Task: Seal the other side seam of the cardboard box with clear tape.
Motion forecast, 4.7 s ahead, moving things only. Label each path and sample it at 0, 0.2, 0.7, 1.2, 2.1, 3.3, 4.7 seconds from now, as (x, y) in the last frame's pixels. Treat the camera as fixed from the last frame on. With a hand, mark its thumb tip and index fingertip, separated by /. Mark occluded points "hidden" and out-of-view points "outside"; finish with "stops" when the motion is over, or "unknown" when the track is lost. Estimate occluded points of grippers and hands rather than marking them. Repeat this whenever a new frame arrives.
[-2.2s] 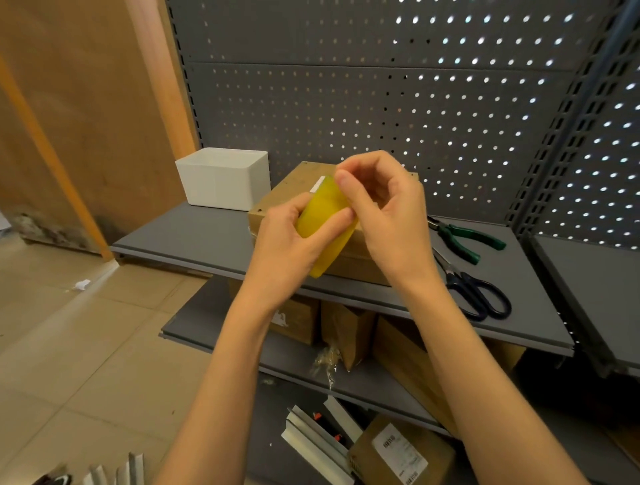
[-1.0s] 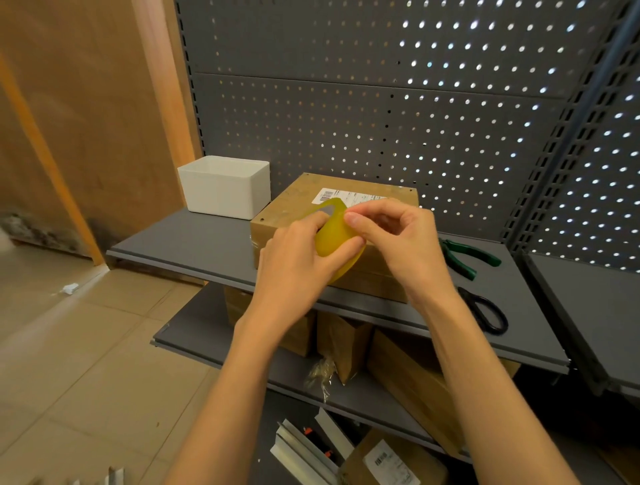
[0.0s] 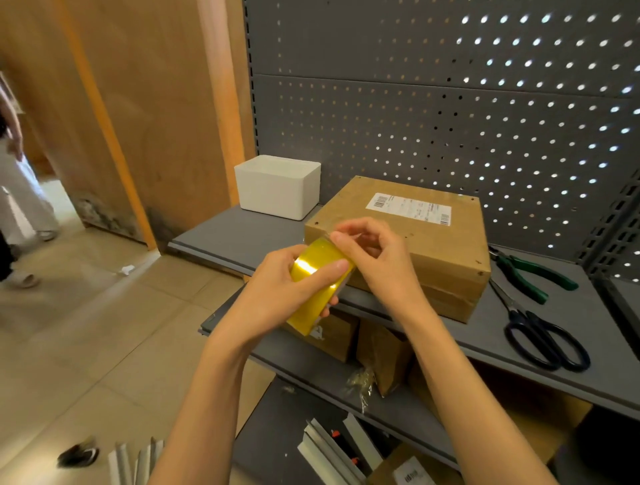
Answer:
yellowish roll of clear tape: (317, 284) (314, 285) (281, 266) (249, 230) (270, 216) (272, 230) (267, 231)
left hand: (347, 263)/(341, 267) (337, 263)/(337, 268) (316, 229)/(292, 254) (281, 194)/(248, 211) (308, 197)/(290, 203) (312, 215)/(289, 216) (305, 211)/(283, 219)
right hand: (331, 235)/(331, 226) (329, 237)/(325, 242) (320, 194)/(324, 207) (327, 191)/(330, 211) (341, 205)/(345, 216) (293, 228)/(319, 196) (297, 229)/(320, 196)

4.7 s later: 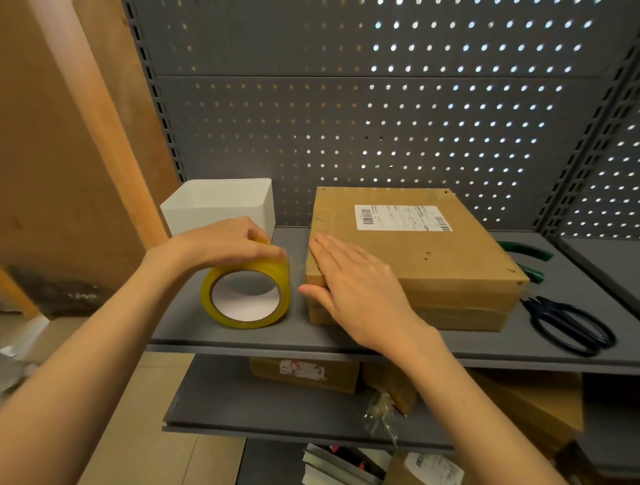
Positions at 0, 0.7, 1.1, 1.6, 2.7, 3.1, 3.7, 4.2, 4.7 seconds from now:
dark-handled scissors: (555, 318) (555, 318) (545, 316) (550, 314) (334, 269) (320, 311) (318, 365) (316, 363) (298, 344)
left hand: (289, 249)/(263, 266) (288, 250)/(293, 253) (285, 251)/(292, 252) (287, 250)/(292, 253) (286, 248)/(296, 261) (298, 257)/(299, 263) (294, 254)/(295, 265) (292, 253)/(295, 263) (289, 252)/(292, 260)
right hand: (297, 281)/(308, 229) (410, 205)/(405, 187) (545, 291)/(552, 297) (545, 316)/(569, 320) (310, 291)/(332, 278) (297, 322)/(321, 316) (296, 386)/(329, 375) (290, 366)/(326, 380) (278, 346)/(301, 362)

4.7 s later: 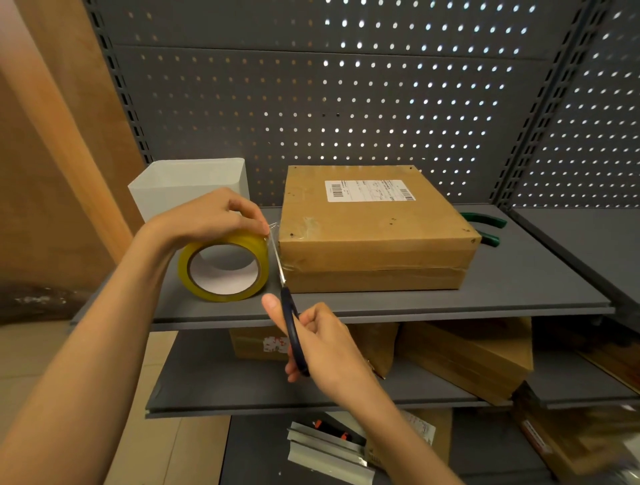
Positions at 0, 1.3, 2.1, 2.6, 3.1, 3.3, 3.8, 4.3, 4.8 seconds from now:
yellowish roll of clear tape: (224, 264) (221, 265) (218, 265) (198, 221) (273, 187) (320, 180) (389, 187) (385, 198) (231, 237)
dark-handled scissors: (288, 305) (279, 287) (274, 288) (271, 255) (473, 194) (522, 229) (503, 266) (508, 269) (508, 269)
left hand: (270, 226)/(273, 233) (268, 227)/(271, 234) (258, 219)/(241, 238) (223, 194)/(212, 216) (292, 162)/(284, 173) (335, 155)/(322, 163) (401, 161)/(377, 163) (389, 165)/(371, 184) (239, 223)/(218, 224)
right hand: (270, 306)/(289, 327) (261, 282)/(271, 306) (260, 292)/(272, 309) (249, 259)/(279, 276) (471, 208)/(473, 197) (525, 236)/(524, 230) (508, 270)/(512, 259) (517, 236)/(507, 227) (425, 209)/(409, 202)

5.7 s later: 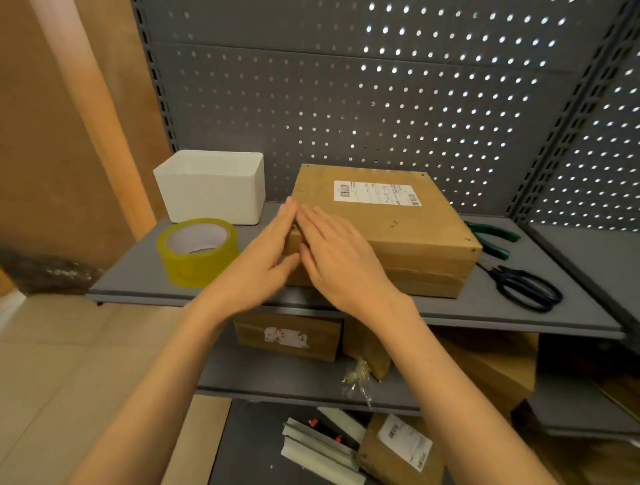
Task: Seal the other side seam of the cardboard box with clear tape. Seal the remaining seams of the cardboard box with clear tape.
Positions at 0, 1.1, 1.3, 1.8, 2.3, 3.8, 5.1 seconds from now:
yellowish roll of clear tape: (198, 251) (198, 251) (198, 251) (198, 251) (203, 253) (479, 227) (495, 252)
left hand: (303, 252)/(295, 194) (297, 245)/(295, 213) (298, 248)/(286, 206) (293, 244)/(295, 230) (212, 275)/(209, 247) (465, 209)/(460, 195) (480, 235)/(471, 213)
right hand: (298, 241)/(295, 201) (300, 245)/(283, 212) (298, 244)/(286, 205) (296, 246)/(294, 204) (320, 235)/(302, 210) (475, 176)/(470, 166) (455, 191)/(448, 189)

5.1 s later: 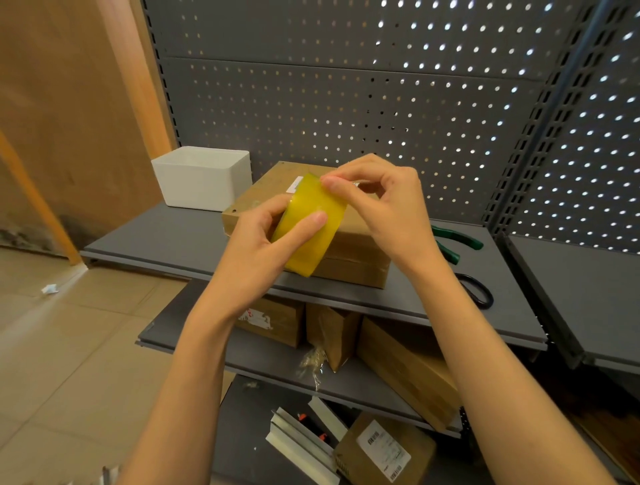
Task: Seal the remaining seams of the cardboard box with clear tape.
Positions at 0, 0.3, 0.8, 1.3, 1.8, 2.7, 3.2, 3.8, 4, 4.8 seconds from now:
yellowish roll of clear tape: (311, 224) (294, 247) (298, 261) (301, 252) (309, 243) (309, 251) (307, 273) (301, 289) (299, 290) (297, 293)
dark-handled scissors: (470, 287) (470, 287) (470, 287) (470, 287) (470, 287) (470, 287) (470, 287) (470, 287) (470, 287) (444, 251)
left hand: (322, 214)/(330, 197) (318, 207)/(312, 237) (312, 217)/(311, 238) (329, 214)/(323, 232) (332, 209)/(328, 227) (335, 216)/(328, 235) (328, 234)/(324, 258) (320, 241)/(291, 246) (317, 230)/(294, 234) (312, 234)/(298, 239)
right hand: (327, 179)/(323, 177) (322, 166)/(318, 169) (324, 170)/(320, 172) (323, 191)/(321, 195) (324, 197)/(325, 200) (320, 212)/(310, 211) (324, 212)/(307, 204) (320, 214)/(310, 198) (372, 186)/(363, 179) (451, 255)/(461, 268)

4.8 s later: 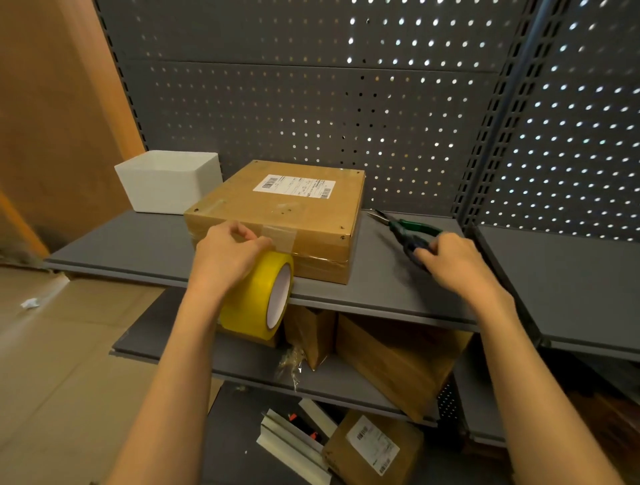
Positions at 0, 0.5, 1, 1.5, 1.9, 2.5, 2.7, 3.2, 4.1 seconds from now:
yellowish roll of clear tape: (257, 293) (257, 290) (257, 289) (256, 291) (256, 291) (254, 293) (251, 292) (238, 278) (227, 275)
dark-handled scissors: (412, 244) (365, 244) (357, 271) (319, 257) (318, 255) (315, 261) (312, 264) (339, 196) (376, 264)
left hand: (273, 233)/(259, 239) (265, 230)/(260, 247) (263, 231)/(268, 238) (262, 231)/(263, 240) (261, 230)/(264, 240) (259, 229)/(258, 242) (257, 226)/(256, 241) (230, 224)/(227, 226) (220, 226)/(213, 241)
right hand: (414, 247)/(425, 260) (350, 273)/(368, 249) (349, 282)/(366, 282) (309, 262)/(329, 277) (308, 261)/(329, 279) (304, 270)/(327, 279) (299, 274)/(322, 278) (329, 201)/(345, 213) (378, 269)/(396, 270)

